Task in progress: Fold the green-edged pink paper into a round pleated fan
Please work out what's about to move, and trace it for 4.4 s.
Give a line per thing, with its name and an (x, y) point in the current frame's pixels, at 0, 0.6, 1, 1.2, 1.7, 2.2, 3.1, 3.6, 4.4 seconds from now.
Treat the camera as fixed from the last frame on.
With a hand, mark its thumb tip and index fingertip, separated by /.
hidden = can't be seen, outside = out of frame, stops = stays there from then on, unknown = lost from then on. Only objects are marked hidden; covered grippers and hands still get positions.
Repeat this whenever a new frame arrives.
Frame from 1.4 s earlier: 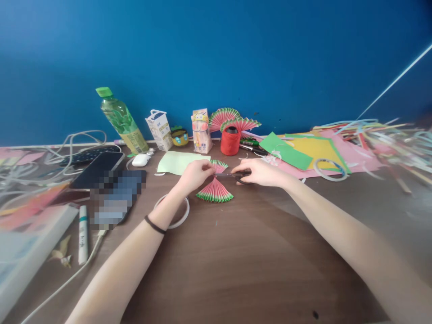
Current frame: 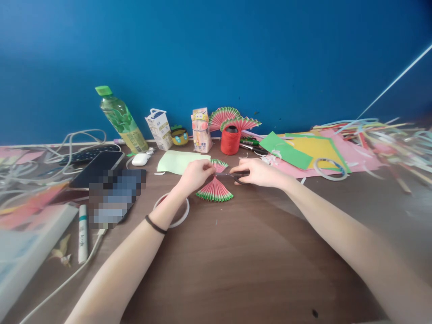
black-handled scissors: (234, 175) (233, 175) (233, 175) (233, 175) (259, 166) (275, 162) (279, 165) (285, 168) (285, 168)
white double-sided tape roll: (172, 210) (172, 210) (172, 210) (172, 210) (172, 210) (172, 210) (169, 210) (201, 187) (231, 153)
left hand: (215, 169)/(214, 175) (216, 169)/(214, 175) (216, 169)/(215, 175) (216, 169)/(215, 175) (190, 157)/(192, 162) (178, 162)/(181, 158) (190, 190)/(186, 191) (207, 144)/(205, 164) (225, 148)/(227, 138)
right hand: (236, 181)/(229, 176) (236, 181)/(229, 176) (236, 180)/(228, 176) (236, 181)/(228, 175) (255, 171)/(254, 164) (286, 168)/(275, 161) (255, 167)/(252, 168) (229, 184)/(216, 183) (239, 159)/(240, 161)

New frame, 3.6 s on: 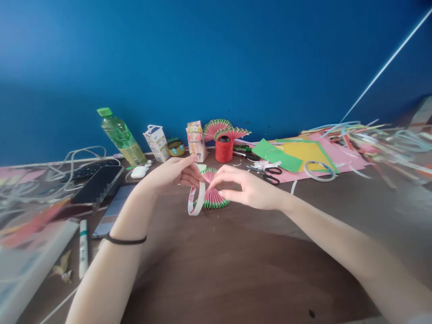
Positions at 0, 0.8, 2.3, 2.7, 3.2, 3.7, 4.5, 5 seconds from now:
white double-sided tape roll: (196, 196) (220, 164) (212, 179) (210, 180) (210, 177) (209, 177) (190, 165) (175, 179)
strip of white tape: hidden hidden (227, 167) (227, 166) (226, 164) (227, 164) (219, 145) (215, 135)
left hand: (200, 156)/(199, 174) (215, 159)/(218, 150) (216, 176)/(219, 187) (216, 175)/(216, 188) (211, 172)/(216, 182) (210, 175)/(221, 181) (195, 163)/(199, 165) (188, 183)/(185, 180)
right hand: (222, 192)/(209, 191) (229, 168)/(230, 170) (236, 160)/(240, 162) (237, 159)/(242, 161) (238, 155)/(242, 158) (237, 155)/(241, 158) (257, 159)/(259, 162) (224, 176)/(220, 151)

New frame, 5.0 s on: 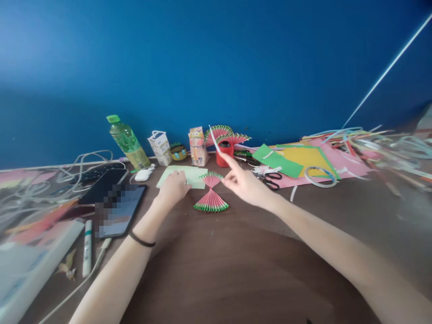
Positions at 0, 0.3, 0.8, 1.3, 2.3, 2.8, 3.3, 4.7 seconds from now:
green-edged pink pleated paper: (211, 192) (213, 193) (215, 177) (215, 172) (209, 172) (219, 185) (216, 182) (207, 173)
strip of white tape: (215, 140) (211, 158) (227, 147) (226, 141) (227, 142) (219, 131) (223, 140) (231, 173)
left hand: (189, 186)/(187, 184) (210, 194)/(210, 196) (216, 179)/(216, 180) (213, 171)/(216, 171) (209, 171)/(208, 172) (205, 167)/(216, 173) (220, 187)/(225, 188) (220, 179)/(217, 178)
right hand: (224, 181)/(220, 156) (214, 196)/(215, 169) (220, 183)/(228, 158) (220, 182)/(228, 155) (221, 181)/(228, 153) (236, 173)/(230, 145) (239, 160)/(242, 149) (240, 159)/(244, 157)

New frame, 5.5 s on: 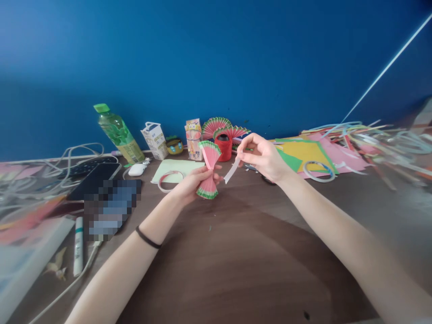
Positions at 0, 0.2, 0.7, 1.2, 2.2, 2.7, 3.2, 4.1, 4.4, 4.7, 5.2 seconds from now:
green-edged pink pleated paper: (209, 170) (209, 170) (212, 175) (218, 174) (227, 177) stops
left hand: (215, 171)/(219, 170) (217, 172)/(220, 172) (216, 174)/(226, 183) (222, 175)/(226, 182) (231, 182)/(237, 181) (234, 184)/(238, 183) (235, 185)/(239, 182) (232, 178)/(237, 186) stops
right hand: (239, 155)/(244, 151) (240, 154)/(244, 150) (240, 153)/(246, 146) (235, 157)/(241, 149) (233, 158)/(235, 147) (232, 158)/(234, 147) (232, 158)/(235, 148) (231, 158)/(234, 149) (232, 158)/(234, 149) (232, 156)/(232, 149) (234, 152)/(236, 151)

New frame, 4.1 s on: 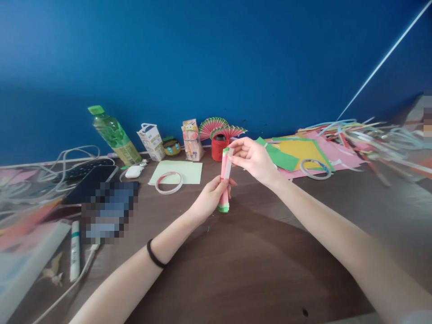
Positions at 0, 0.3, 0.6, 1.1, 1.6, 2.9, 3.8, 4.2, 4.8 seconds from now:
left hand: (229, 178)/(234, 186) (228, 178)/(233, 186) (228, 178)/(233, 187) (227, 179)/(232, 187) (227, 180)/(232, 187) (228, 182)/(233, 190) (230, 183)/(234, 191) (227, 182)/(228, 194) (221, 175)/(224, 189)
right hand: (228, 158)/(230, 149) (228, 158)/(231, 150) (228, 156)/(229, 149) (230, 153)/(233, 151) (230, 153)/(231, 151) (231, 154)/(231, 154) (231, 155)/(233, 154) (231, 155)/(232, 153) (218, 176)/(220, 153)

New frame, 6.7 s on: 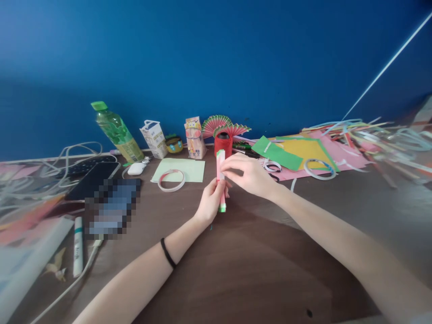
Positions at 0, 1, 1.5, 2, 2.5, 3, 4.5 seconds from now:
right hand: (226, 171)/(221, 175) (225, 178)/(217, 180) stops

